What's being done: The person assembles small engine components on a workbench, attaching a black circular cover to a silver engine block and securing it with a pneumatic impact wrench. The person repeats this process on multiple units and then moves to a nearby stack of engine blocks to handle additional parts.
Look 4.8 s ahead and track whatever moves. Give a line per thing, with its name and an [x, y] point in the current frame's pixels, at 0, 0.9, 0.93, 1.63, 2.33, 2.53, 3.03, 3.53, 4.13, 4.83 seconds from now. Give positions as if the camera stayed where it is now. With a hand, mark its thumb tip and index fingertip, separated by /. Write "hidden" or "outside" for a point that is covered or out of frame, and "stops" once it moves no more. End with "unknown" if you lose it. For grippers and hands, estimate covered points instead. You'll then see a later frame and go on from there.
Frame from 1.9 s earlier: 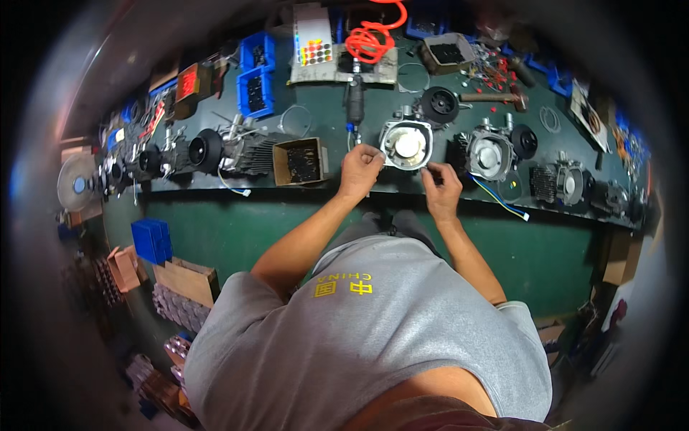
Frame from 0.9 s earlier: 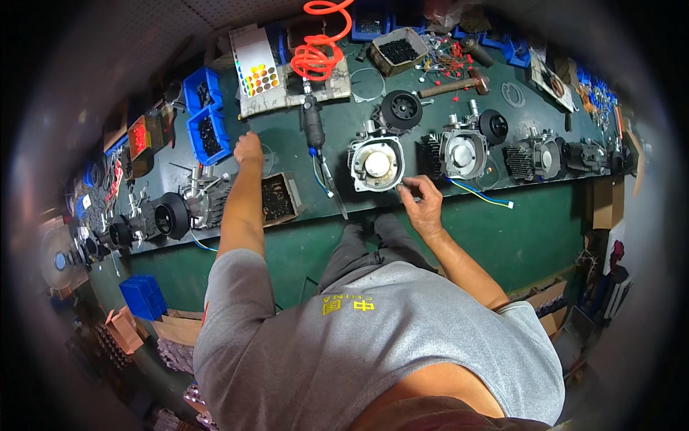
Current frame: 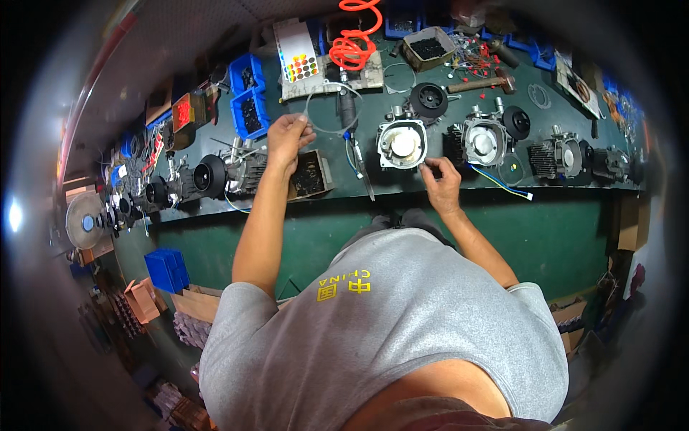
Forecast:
thin gray ring gasket: [333, 108] [402, 142] stops
left hand: [304, 117]/[304, 118] [381, 159]/[378, 157] [381, 159]/[378, 158] [381, 160]/[376, 159] [381, 160]/[376, 159] [381, 161]/[375, 159] [382, 163]/[376, 161] [384, 169]/[375, 160] [386, 172]/[376, 164] [397, 95]/[383, 86]

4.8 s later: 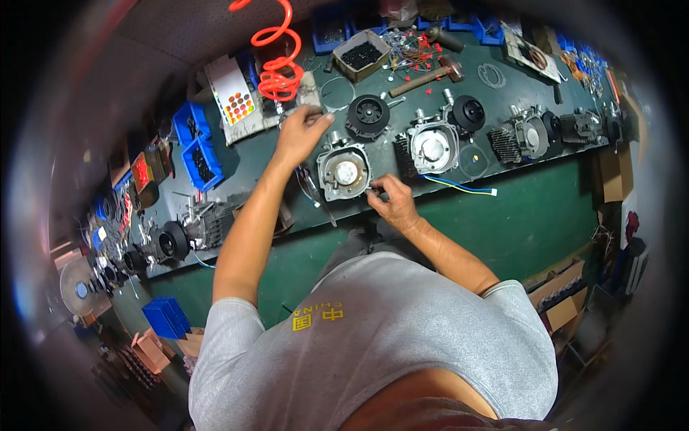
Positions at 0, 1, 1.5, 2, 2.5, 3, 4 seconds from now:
black circular fan cover with silver base: [368, 115] [328, 110] [333, 166] stops
left hand: [333, 120]/[320, 111] [299, 106]/[303, 103] [310, 169]/[311, 166] [318, 172]/[317, 170] [326, 175]/[320, 170] [324, 205]/[315, 196] [318, 166]/[316, 157]
right hand: [372, 192]/[376, 185] [366, 191]/[371, 184] [364, 193]/[371, 185] [364, 193]/[370, 185] [366, 192]/[370, 181] [372, 187]/[375, 177] [366, 164]/[370, 151]

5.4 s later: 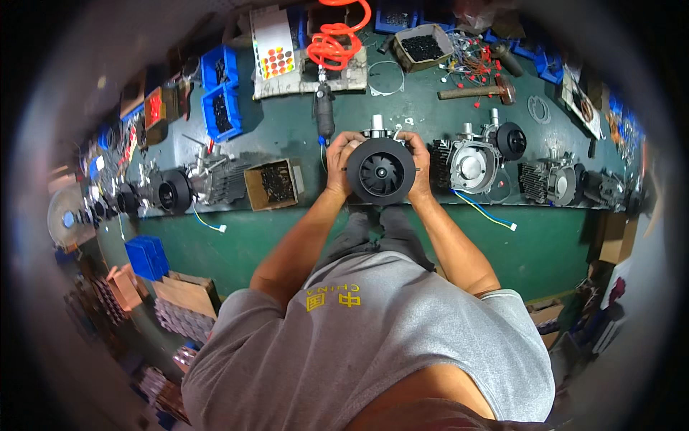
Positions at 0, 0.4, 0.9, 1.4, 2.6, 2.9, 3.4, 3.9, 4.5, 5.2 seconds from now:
silver finned engine block: [379, 162] [376, 161] [372, 162] [372, 173] stops
black pneumatic impact wrench: [324, 112] [324, 112] [324, 112] [321, 110] [236, 61] [252, 54] [224, 20] [311, 62] [307, 64] [396, 104]
orange coiled air hose: [334, 46] [334, 46] [334, 46] [334, 46] outside outside [94, 87] [130, 92] [132, 93] [129, 126]
left hand: [351, 140]/[361, 141] [336, 149]/[348, 141] [360, 190]/[354, 182] [330, 131]/[319, 124] [278, 62]/[235, 46] [270, 32]/[240, 14] outside [342, 42]/[335, 26] [334, 47]/[324, 33] [427, 108]/[421, 69]
right hand: [390, 144]/[394, 140] [411, 146]/[408, 134] [408, 188]/[413, 183] [408, 189]/[414, 184] [247, 52]/[256, 39] [235, 32]/[246, 23] [427, 119]/[424, 112] [380, 181]/[419, 144] [367, 178]/[404, 142] [368, 176]/[403, 143]

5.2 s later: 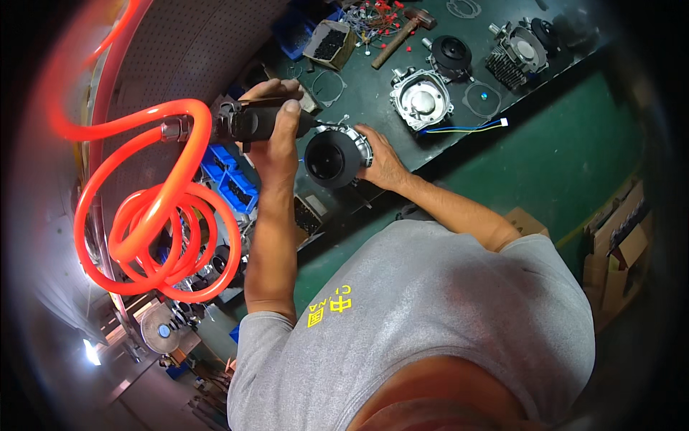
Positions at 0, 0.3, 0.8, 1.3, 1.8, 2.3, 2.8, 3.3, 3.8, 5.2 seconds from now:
black circular fan cover with silver base: [334, 158] [334, 158] [334, 158] [334, 158] [334, 158] [334, 158] [334, 158] [323, 171] [307, 196] [319, 175]
black pneumatic impact wrench: [262, 121] [265, 118] [240, 131] [239, 227] [246, 228] [270, 202] [271, 206] [242, 217] [244, 221] [247, 213]
orange coiled air hose: [159, 228] [155, 218] [162, 236] [180, 292] [198, 292] [207, 280] [235, 280] [210, 259] [222, 256] [227, 239]
left hand: [290, 102]/[268, 85] [293, 99]/[278, 90] [269, 103]/[254, 89] [249, 205]/[235, 194] [258, 205]/[243, 197] [299, 184]/[291, 181] [299, 190]/[289, 179] [266, 202]/[259, 197] [265, 210]/[258, 204] [267, 202]/[258, 198]
right hand: [352, 170]/[357, 126] [351, 168]/[357, 125] [355, 167]/[357, 125] [359, 162]/[359, 122] [361, 158]/[359, 127] [359, 159]/[358, 124] [360, 160]/[360, 119] [340, 168]/[315, 140] [290, 153]/[283, 101] [339, 165]/[321, 134]

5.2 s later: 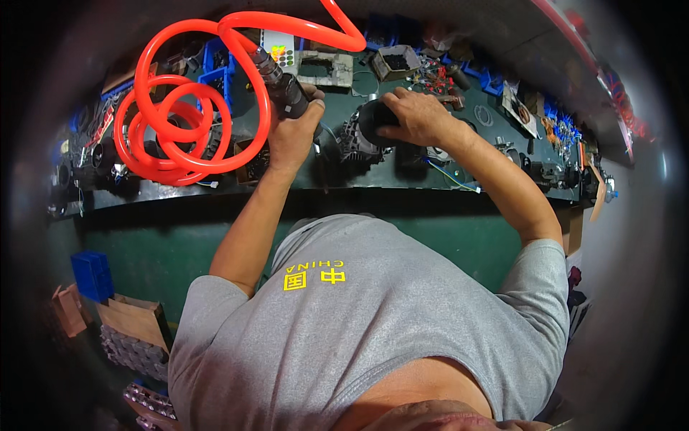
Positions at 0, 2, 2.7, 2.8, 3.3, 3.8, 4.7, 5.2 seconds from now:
black pneumatic impact wrench: [289, 95] [285, 128] [297, 123] [292, 122] [280, 54] [379, 48] [408, 61] [412, 62]
orange coiled air hose: [183, 121] [235, 81] [254, 65] [243, 67] [114, 33] [251, 11] outside [317, 22]
left hand: [320, 103]/[316, 93] [309, 141]/[304, 132] [313, 133]/[307, 127] [311, 129]/[306, 123] [313, 61]/[305, 44] [402, 49]/[394, 33] [427, 78]/[426, 62] [433, 81]/[431, 65]
right hand: [384, 131]/[388, 102] [397, 122]/[369, 100] [402, 134]/[384, 89] [402, 116]/[403, 67] [421, 130]/[439, 111] [364, 149]/[389, 116] [362, 150]/[384, 114] [378, 150]/[395, 117]

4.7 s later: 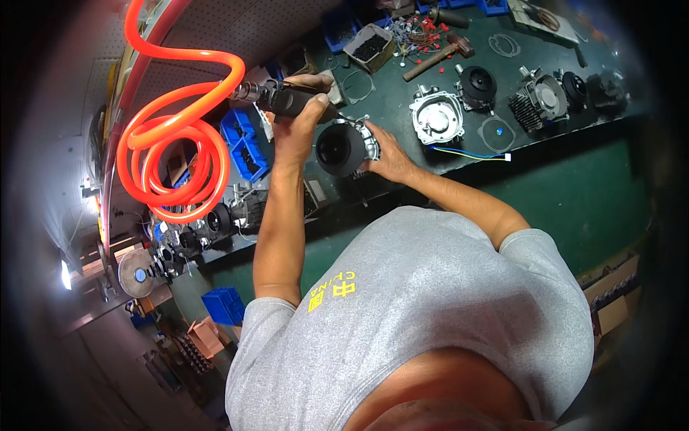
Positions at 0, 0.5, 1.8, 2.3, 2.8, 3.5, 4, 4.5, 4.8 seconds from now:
black pneumatic impact wrench: [293, 101] [293, 101] [304, 100] [301, 93] [293, 95] [246, 174] [253, 185] [266, 176] [254, 176]
orange coiled air hose: [174, 159] [191, 172] [196, 164] [196, 166] [186, 167] [168, 249] [184, 255] [187, 242] [176, 242]
left hand: [324, 98]/[317, 79] [329, 97]/[319, 81] [293, 112]/[287, 105] [334, 87]/[328, 78] [326, 86]/[320, 77] [264, 157]/[254, 151] [270, 169]/[261, 164] [293, 166]/[283, 158] [281, 164]/[273, 157]
right hand: [361, 166]/[367, 120] [373, 161]/[375, 119] [319, 121]/[313, 96] [373, 145]/[377, 113] [367, 130]/[363, 117] [370, 125]/[367, 117] stops

